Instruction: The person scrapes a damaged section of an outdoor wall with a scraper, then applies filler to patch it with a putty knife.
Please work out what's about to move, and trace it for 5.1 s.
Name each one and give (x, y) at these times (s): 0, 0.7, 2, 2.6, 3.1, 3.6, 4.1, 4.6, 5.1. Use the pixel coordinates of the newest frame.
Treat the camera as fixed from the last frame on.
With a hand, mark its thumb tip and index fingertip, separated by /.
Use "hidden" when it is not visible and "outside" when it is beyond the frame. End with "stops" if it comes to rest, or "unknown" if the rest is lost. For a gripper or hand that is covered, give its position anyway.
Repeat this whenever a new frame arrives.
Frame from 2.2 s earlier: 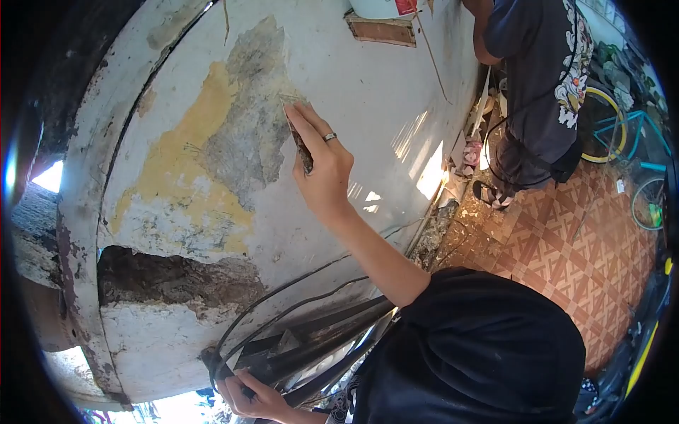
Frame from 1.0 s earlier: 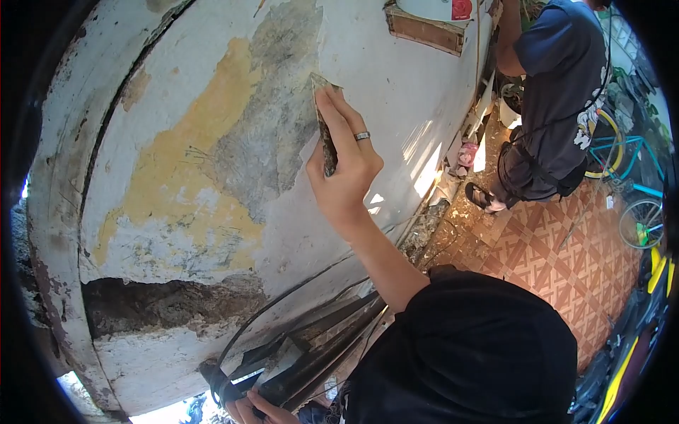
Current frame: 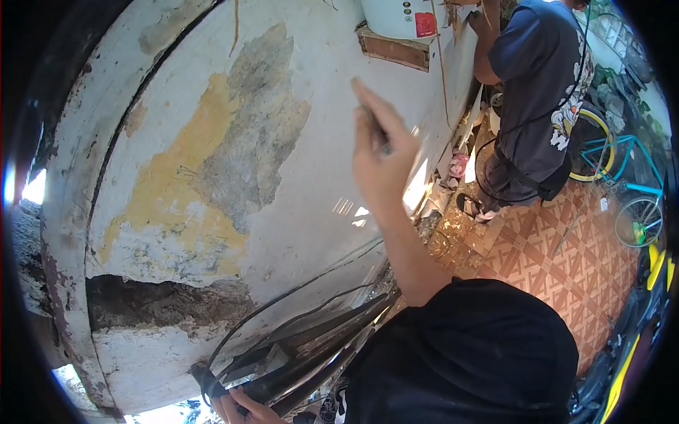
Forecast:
flat metal scraper: (378, 131) (298, 145) (300, 146) (313, 149) (321, 136) (316, 138) (325, 126) (340, 132) (385, 151)
left hand: (229, 386)/(245, 404) (229, 385)/(245, 400) (230, 384)/(246, 404) (228, 383)/(246, 401) (230, 384)/(247, 402) (226, 384)/(246, 401) (226, 384)/(240, 393) (224, 392)/(231, 393) (223, 392)/(229, 392)
right hand: (364, 118)/(362, 87) (305, 160)/(292, 116) (307, 162)/(295, 116) (315, 161)/(304, 123) (323, 143)/(307, 115) (319, 137)/(302, 119) (317, 129)/(306, 118) (335, 131)/(320, 112) (378, 152)/(366, 128)

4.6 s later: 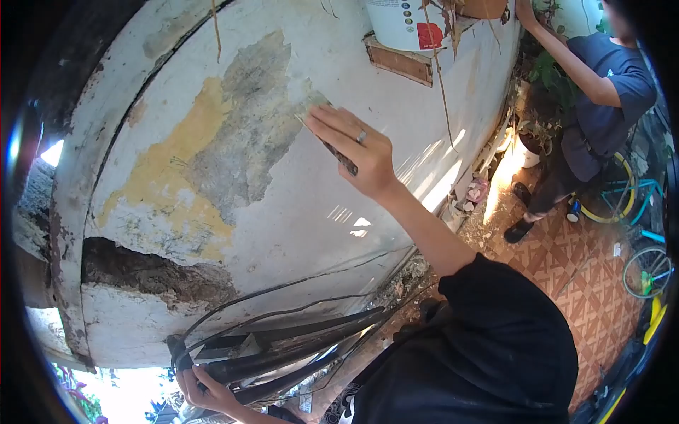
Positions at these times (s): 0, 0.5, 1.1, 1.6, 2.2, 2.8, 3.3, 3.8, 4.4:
flat metal scraper: (330, 141) (376, 165) (335, 121) (336, 122) (325, 117) (346, 139) (349, 143) (341, 158) (376, 203)
right hand: (328, 140)/(310, 119) (370, 165)/(358, 140) (330, 126)/(316, 124) (334, 130)/(319, 126) (323, 122)/(307, 118) (338, 143)/(329, 112) (342, 144)/(335, 124) (334, 176)/(328, 159) (372, 198)/(360, 183)

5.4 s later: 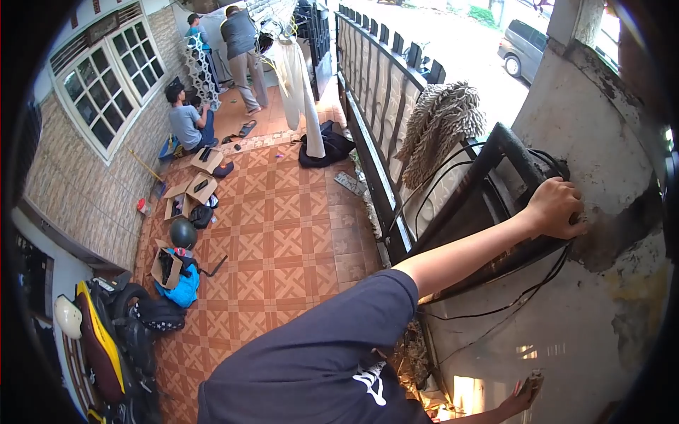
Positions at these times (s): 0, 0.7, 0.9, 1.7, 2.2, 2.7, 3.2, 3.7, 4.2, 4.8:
flat metal scraper: (530, 386) (582, 364) (583, 354) (595, 344) (584, 342) (593, 373) (609, 378) (611, 367) stops
left hand: (578, 224)/(569, 216) (577, 220)/(565, 214) (576, 221)/(564, 214) (575, 225)/(566, 216) (575, 223)/(564, 215) (575, 223)/(568, 212) (573, 207)/(566, 208) stops
right hand: (535, 385)/(540, 380) (587, 368)/(597, 359) (588, 359)/(596, 351) (603, 348)/(610, 342) (592, 347)/(600, 341) (592, 369)/(599, 364) unknown

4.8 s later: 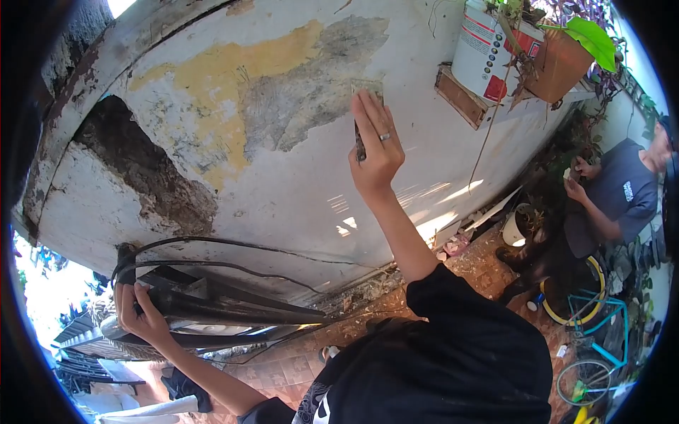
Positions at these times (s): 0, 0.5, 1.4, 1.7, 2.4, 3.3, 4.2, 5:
flat metal scraper: (365, 121) (362, 125) (367, 114) (368, 116) (354, 122) (366, 104) (369, 111) (368, 68)
right hand: (363, 132)/(353, 98) (361, 129)/(352, 103) (361, 115)/(350, 100) (368, 122)/(353, 99) (356, 131)/(344, 100) (370, 113)/(357, 86) (368, 112)/(354, 97) (359, 93)/(370, 47)

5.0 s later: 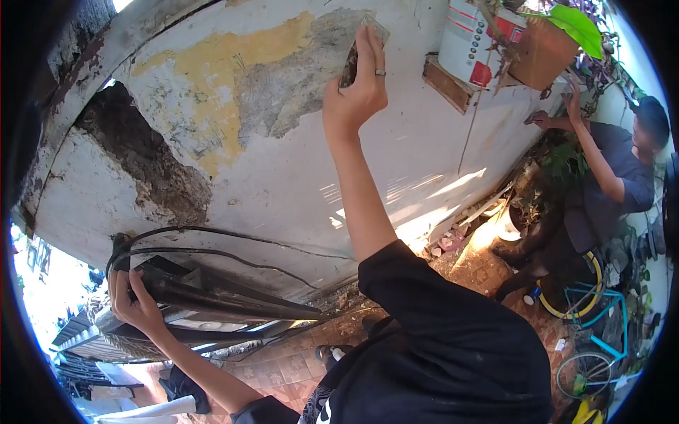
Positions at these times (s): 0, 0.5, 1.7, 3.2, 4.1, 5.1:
flat metal scraper: (356, 56) (362, 100) (375, 58) (370, 52) (362, 88) (341, 67)
right hand: (348, 80)/(358, 36) (364, 112)/(350, 83) (372, 61)/(362, 37) (360, 70)/(388, 30) (359, 99)/(358, 59) (328, 86)/(347, 47)

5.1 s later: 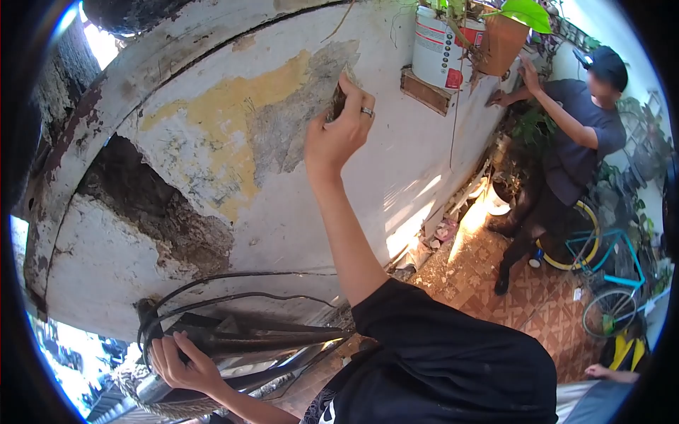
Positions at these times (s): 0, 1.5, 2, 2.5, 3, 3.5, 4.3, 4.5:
flat metal scraper: (339, 96) (346, 100) (347, 93) (342, 93) (348, 111) (340, 104) (364, 159) (372, 151)
right hand: (329, 116)/(343, 78) (337, 100)/(347, 78) (337, 97)/(344, 75) (331, 103)/(340, 76) (346, 121)/(345, 92) (336, 115)/(345, 84) (360, 164)/(360, 137) (366, 159)/(368, 133)

